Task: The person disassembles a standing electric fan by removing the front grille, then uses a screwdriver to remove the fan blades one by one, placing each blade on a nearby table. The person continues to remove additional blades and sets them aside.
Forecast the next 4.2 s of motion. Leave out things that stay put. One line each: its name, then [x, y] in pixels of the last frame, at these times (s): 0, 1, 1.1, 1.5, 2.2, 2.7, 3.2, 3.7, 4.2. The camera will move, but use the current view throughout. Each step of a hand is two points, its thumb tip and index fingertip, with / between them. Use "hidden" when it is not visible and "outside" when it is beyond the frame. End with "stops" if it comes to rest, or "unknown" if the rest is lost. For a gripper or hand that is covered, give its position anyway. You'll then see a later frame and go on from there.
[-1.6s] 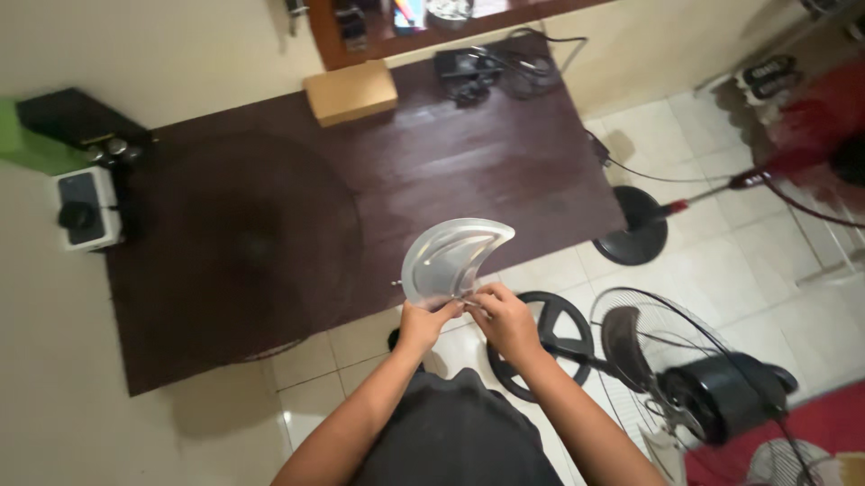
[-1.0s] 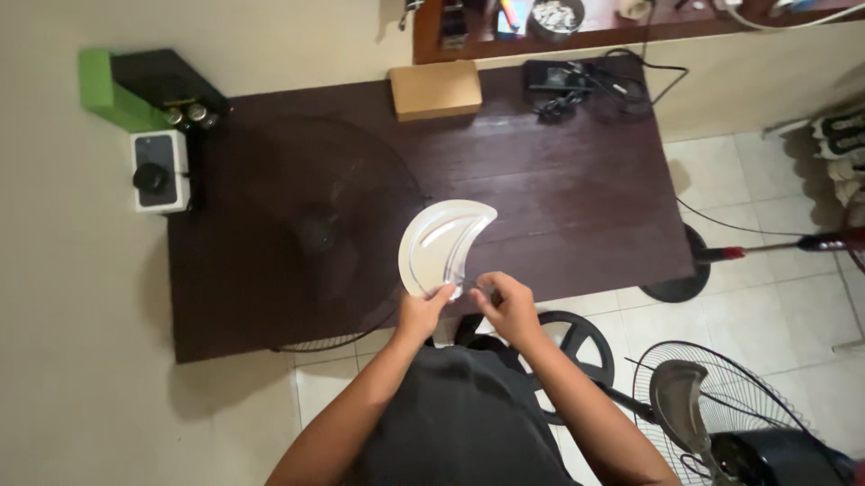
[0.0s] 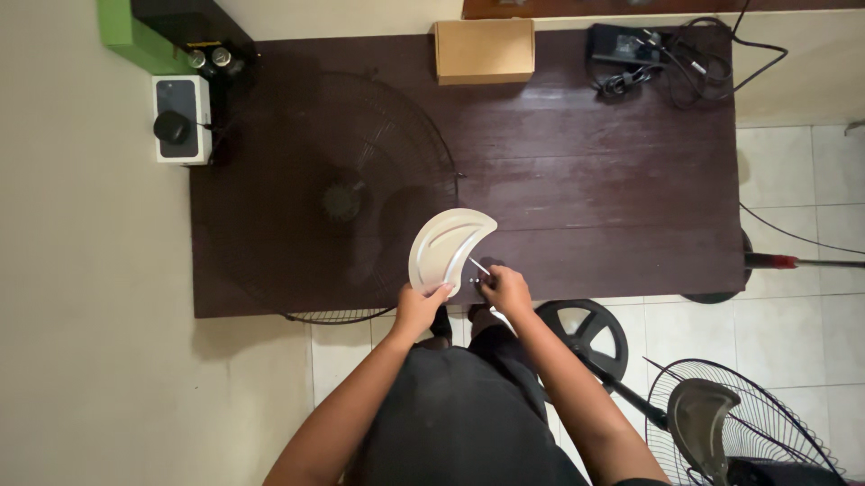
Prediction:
silver crescent fan blade: [445, 246] [518, 226] [529, 223] [532, 211] [535, 209] [524, 185] stops
yellow-handled screwdriver: [487, 274] [552, 248] [564, 241] [565, 214] [578, 216] [598, 328] outside outside outside
fan rotor with dusty metal blades: [700, 424] [700, 424] [700, 424] [700, 424] [700, 424] [700, 424] [700, 424] [675, 446] [664, 462]
left hand: [449, 287]/[448, 288] [518, 255]/[515, 258] [519, 242]/[509, 230] [524, 229]/[514, 214] [528, 236]/[510, 217] [564, 291]/[556, 289] [584, 425]/[593, 426] [626, 472]/[620, 465] outside
right hand: [482, 284]/[488, 278] [531, 251]/[531, 245] [541, 244]/[543, 238] [557, 218]/[567, 207] [573, 219]/[581, 209] [589, 328]/[589, 329] outside outside outside

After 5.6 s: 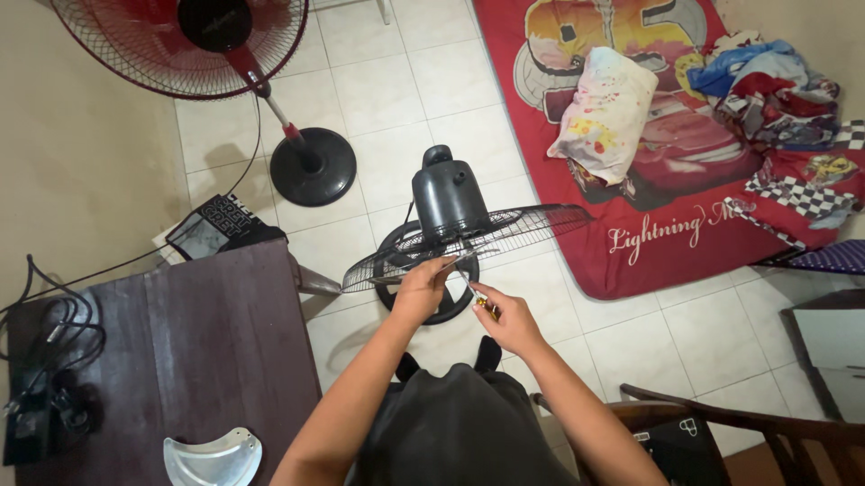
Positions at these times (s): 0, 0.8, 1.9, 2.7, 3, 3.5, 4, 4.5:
right hand: [475, 308]/[471, 284] [477, 306]/[472, 283] [479, 300]/[472, 282] [482, 295]/[470, 283] [480, 292]/[463, 300] [479, 298]/[480, 305] [471, 306]/[476, 309] [473, 306]/[466, 314]

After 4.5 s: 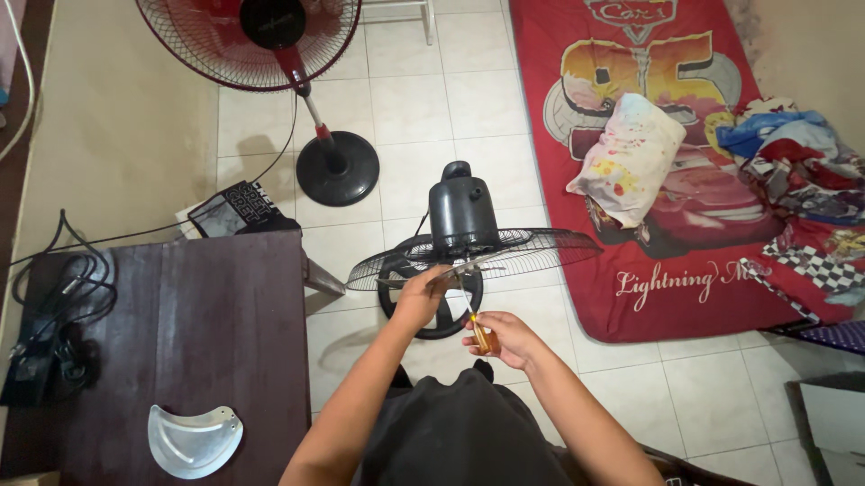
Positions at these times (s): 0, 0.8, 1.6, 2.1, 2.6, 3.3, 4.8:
yellow-handled screwdriver: [477, 324] [480, 318] [473, 325] [474, 320] [476, 318] [475, 320] [501, 319]
left hand: [447, 283]/[453, 268] [447, 287]/[450, 272] [446, 284]/[450, 269] [446, 282]/[450, 271] [444, 274]/[449, 266] [452, 274]/[450, 268] [459, 336]/[437, 322]
right hand: [479, 317]/[472, 324] [476, 318]/[478, 324] [473, 316]/[465, 325] [476, 314]/[465, 325] [475, 308]/[470, 323] [465, 318]/[478, 319] [491, 329]/[476, 299]

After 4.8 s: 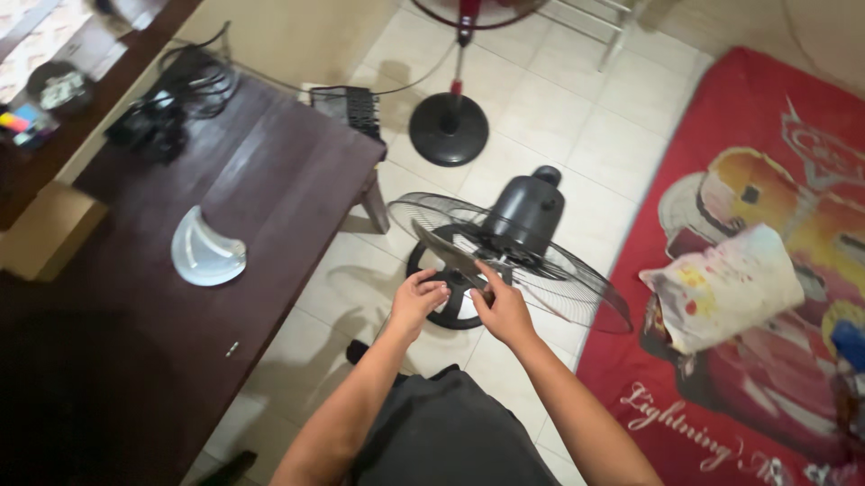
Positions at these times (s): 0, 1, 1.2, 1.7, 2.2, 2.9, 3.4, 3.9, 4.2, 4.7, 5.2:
yellow-handled screwdriver: [485, 293] [221, 361] [191, 372] [157, 373] [166, 365] [188, 339] [300, 323] [433, 346] [432, 334] [472, 350] [431, 348]
fan rotor with dusty metal blades: [457, 257] [477, 239] [477, 239] [477, 239] [477, 239] [477, 239] [477, 239] [477, 239] [436, 284] [453, 293] [446, 301]
small silver screw: hidden [292, 339] [273, 349] [229, 363] hidden hidden [188, 377] [188, 377] [188, 377] [188, 377] hidden
left hand: [443, 290]/[434, 271] [236, 369]/[227, 356] [210, 378]/[203, 369] [143, 400]/[139, 387] [137, 410]/[121, 390] [153, 381]/[143, 360] [268, 358]/[278, 343] [406, 347]/[408, 338] [432, 328]/[436, 327] [428, 309]/[431, 288] [429, 304]/[440, 297]
right hand: [472, 294]/[476, 264] [216, 372]/[210, 368] [191, 381]/[181, 380] [155, 385]/[150, 381] [170, 374]/[169, 369] [184, 349]/[182, 343] [290, 322]/[293, 316] [435, 339]/[432, 315] [440, 330]/[432, 300] [472, 346]/[479, 327] [420, 353]/[434, 337]

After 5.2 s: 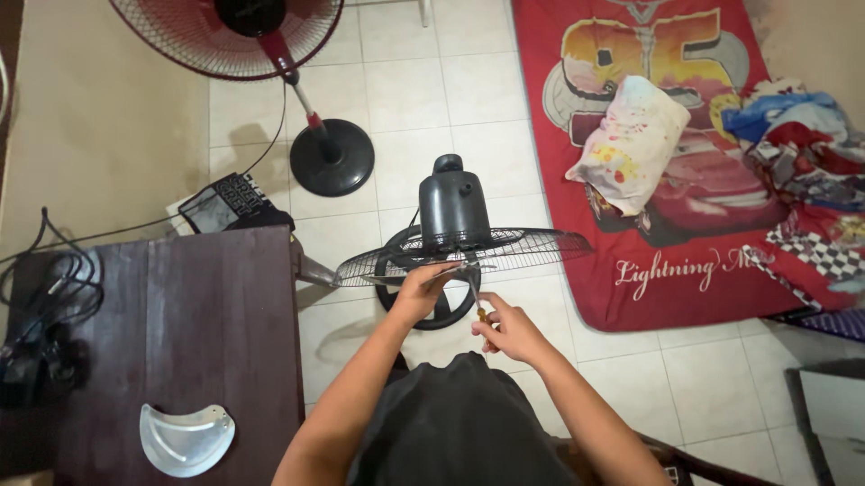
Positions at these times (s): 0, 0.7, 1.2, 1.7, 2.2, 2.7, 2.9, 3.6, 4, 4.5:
right hand: [477, 324]/[477, 302] [479, 319]/[478, 287] [483, 313]/[478, 287] [484, 309]/[468, 308] [479, 304]/[485, 309] [487, 316]/[482, 327] [478, 318]/[483, 324] [475, 313]/[473, 319] stops

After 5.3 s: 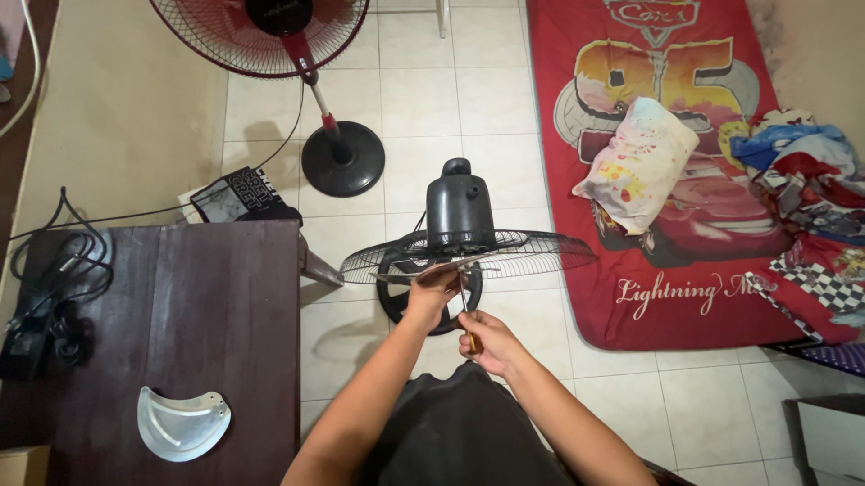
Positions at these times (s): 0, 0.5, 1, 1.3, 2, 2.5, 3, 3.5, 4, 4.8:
yellow-handled screwdriver: [469, 327] [463, 329] [469, 320] [489, 305] [450, 308] [364, 407] outside outside outside outside
fan rotor with dusty metal blades: [451, 266] [452, 265] [449, 265] [436, 268] [428, 276] [420, 244] stops
small silver screw: hidden hidden hidden hidden [429, 314] [369, 384] [311, 447] outside outside outside
left hand: [454, 271]/[456, 267] [455, 274]/[455, 268] [455, 274]/[452, 267] [446, 276]/[447, 274] [429, 322]/[412, 304] [368, 408]/[344, 392] [300, 481]/[278, 471] outside outside outside
right hand: [464, 314]/[464, 322] [468, 319]/[461, 323] [462, 324]/[471, 327] [476, 311]/[485, 300] [443, 314]/[429, 287] [362, 417]/[354, 415] outside outside outside outside

